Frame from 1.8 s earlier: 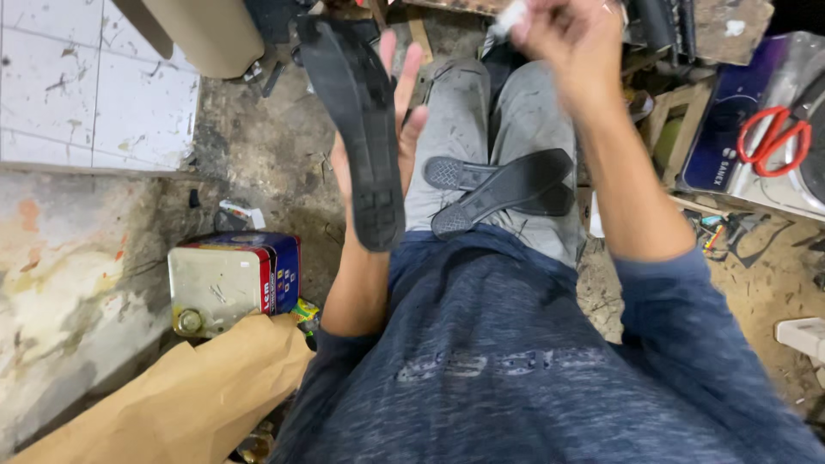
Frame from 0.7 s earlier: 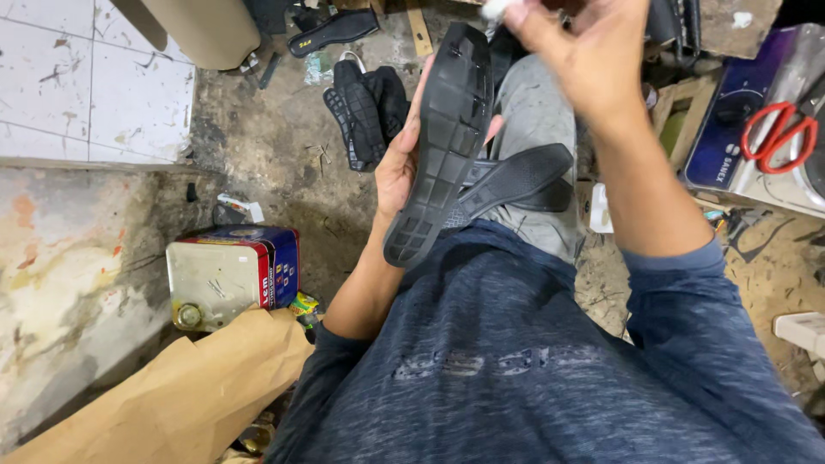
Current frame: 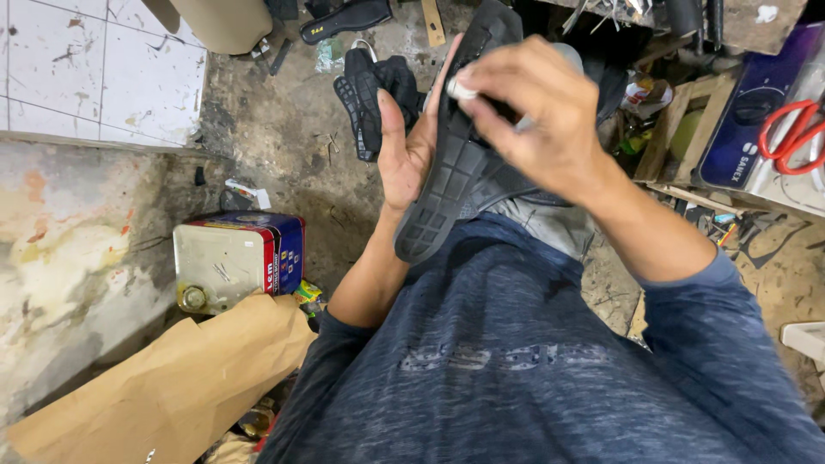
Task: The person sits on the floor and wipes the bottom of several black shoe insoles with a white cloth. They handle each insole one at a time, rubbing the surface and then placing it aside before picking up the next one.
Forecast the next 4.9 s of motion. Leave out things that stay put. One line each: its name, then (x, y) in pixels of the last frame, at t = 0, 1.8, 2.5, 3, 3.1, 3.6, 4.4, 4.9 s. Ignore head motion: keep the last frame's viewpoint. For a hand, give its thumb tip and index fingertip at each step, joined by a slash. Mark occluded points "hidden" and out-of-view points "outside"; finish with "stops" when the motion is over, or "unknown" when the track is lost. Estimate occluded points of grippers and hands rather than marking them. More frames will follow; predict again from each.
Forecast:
black rubber shoe sole: (460, 139) (442, 139) (434, 158) (462, 114) (462, 116) (466, 107) (471, 107) (449, 96)
small white cloth wad: (460, 88) hidden hidden hidden (473, 89) (451, 149) (444, 177) (437, 194)
left hand: (376, 95)/(462, 55) (404, 124)/(458, 98) (401, 146)/(432, 122) (409, 104)/(459, 67) (410, 99)/(463, 65) (399, 96)/(458, 65) (411, 93)/(459, 60) (386, 81)/(434, 47)

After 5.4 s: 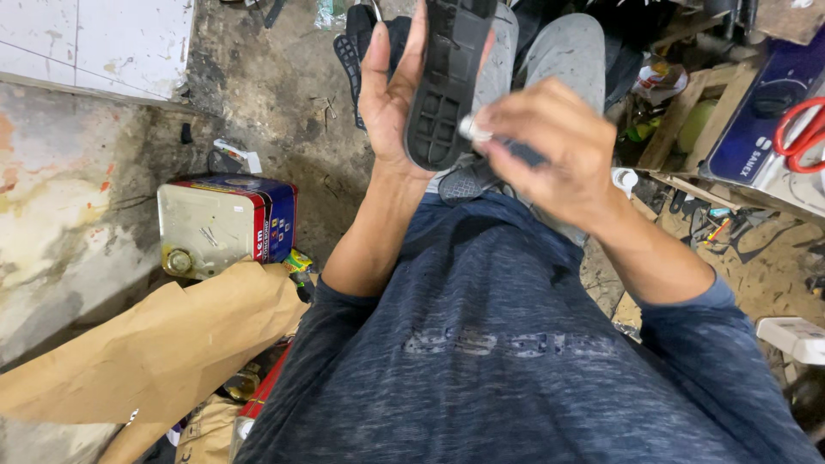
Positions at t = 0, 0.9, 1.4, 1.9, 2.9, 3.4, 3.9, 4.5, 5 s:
black rubber shoe sole: (450, 62) (475, 77) (479, 88) (474, 88) (464, 98) (472, 91) (482, 97) (485, 120) (391, 60)
small white cloth wad: (473, 128) (496, 103) (580, 30) (471, 145) (456, 181) (477, 159) (529, 59) (538, 36) (576, 66)
left hand: (373, 39)/outside (370, 54)/(470, 25) (414, 57)/(490, 42) (434, 58)/(464, 28) (452, 46)/(479, 43) (449, 59)/(473, 6) (450, 89)/(486, 37) (452, 119)/(494, 52) (353, 50)/(333, 15)
right hand: (476, 151)/(478, 134) (520, 99)/(528, 84) (596, 43)/(611, 20) (481, 161)/(485, 145) (459, 198)/(460, 179) (490, 158)/(495, 145) (516, 87)/(526, 73) (551, 47)/(556, 30) (581, 79)/(594, 60)

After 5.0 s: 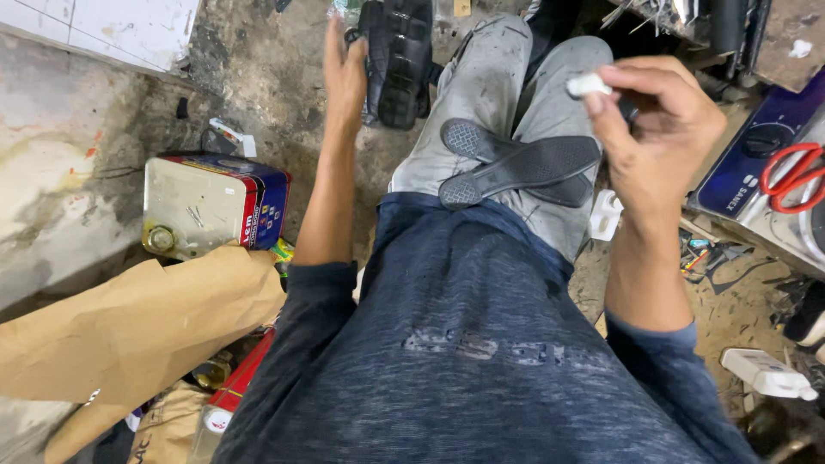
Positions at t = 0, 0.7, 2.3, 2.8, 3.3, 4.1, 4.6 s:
black rubber shoe sole: (520, 169) (524, 161) (557, 50) (498, 32) (560, 15) (540, 44) (525, 52)
small white cloth wad: (586, 85) (616, 83) hidden hidden (577, 7) (466, 134) (458, 160)
left hand: (364, 44)/(347, 7) (502, 206)/(515, 163) (419, 105)/(458, 51) (387, 98)/(410, 58) (461, 55)/(489, 8) (469, 44)/(504, 16) (464, 40)/(502, 21)
right hand: (590, 99)/(605, 81) (609, 93)/(626, 76) unknown

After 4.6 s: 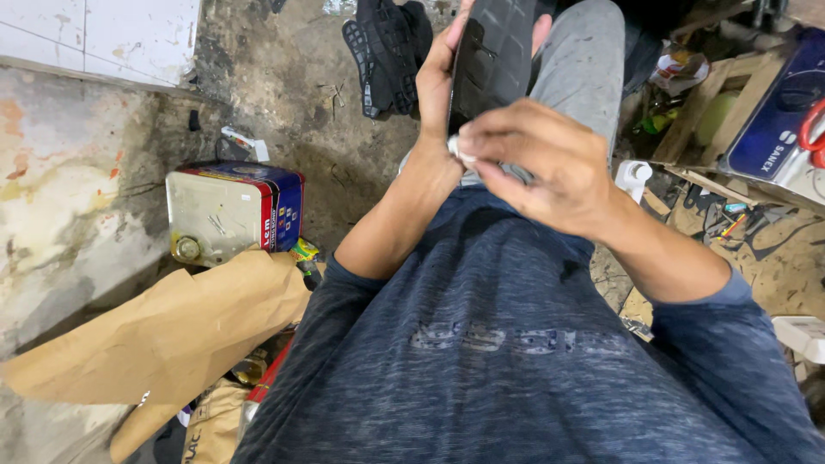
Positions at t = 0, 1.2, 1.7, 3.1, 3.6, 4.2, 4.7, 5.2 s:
black rubber shoe sole: (496, 39) (471, 39) (479, 41) (404, 81) (473, 84) (497, 101) (493, 75) (504, 76)
small white cloth wad: (460, 148) (473, 143) (534, 58) hidden hidden (527, 9) (489, 97) (508, 83)
left hand: (460, 21)/outside (422, 14)/(482, 3) (435, 15)/outside (360, 75)/(394, 34) (449, 86)/(461, 14) (470, 77)/(502, 3) (429, 33)/outside (438, 26)/outside
right hand: (471, 152)/(472, 135) (486, 147)/(487, 130) (549, 78)/(556, 61) unknown

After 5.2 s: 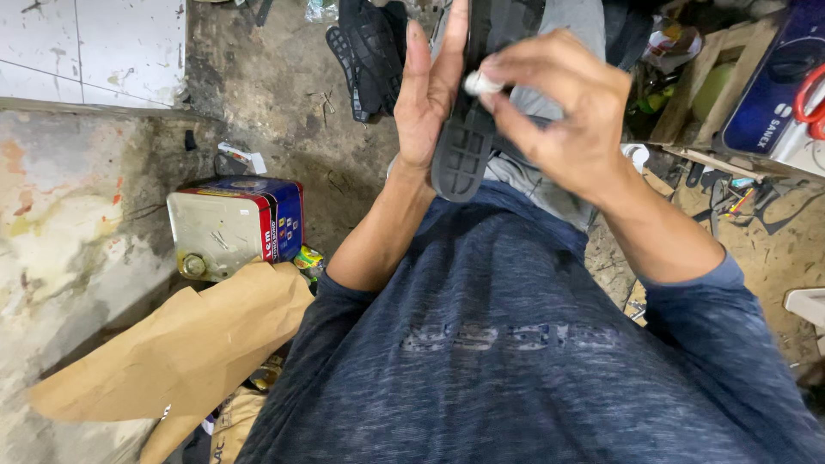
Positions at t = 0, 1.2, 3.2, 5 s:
black rubber shoe sole: (481, 75) (485, 58) (470, 81) (485, 101)
small white cloth wad: (482, 84) (460, 138) (559, 7) outside
left hand: (408, 32)/outside (459, 47)/outside (420, 105)/(462, 14) (434, 140)/(482, 39)
right hand: (483, 103)/(485, 76) (476, 145)/(472, 125) (568, 25)/(588, 8) (541, 18)/outside

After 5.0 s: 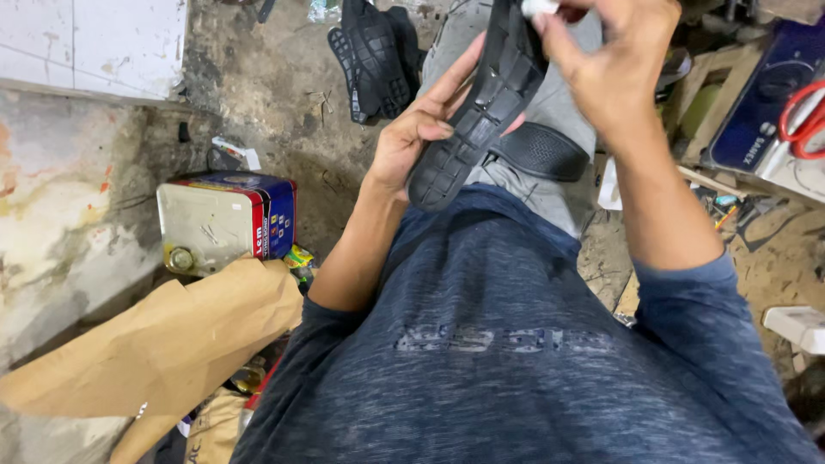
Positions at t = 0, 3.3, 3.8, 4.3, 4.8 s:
black rubber shoe sole: (487, 103) (360, 43) stops
black rubber shoe sole: (522, 148) (391, 108) (412, 85) (460, 57) (479, 47)
small white cloth wad: (539, 6) hidden hidden outside (447, 98)
left hand: (435, 139)/(486, 43) (399, 131)/(373, 44) (377, 74)/(407, 25) (423, 48)/outside (436, 48)/outside

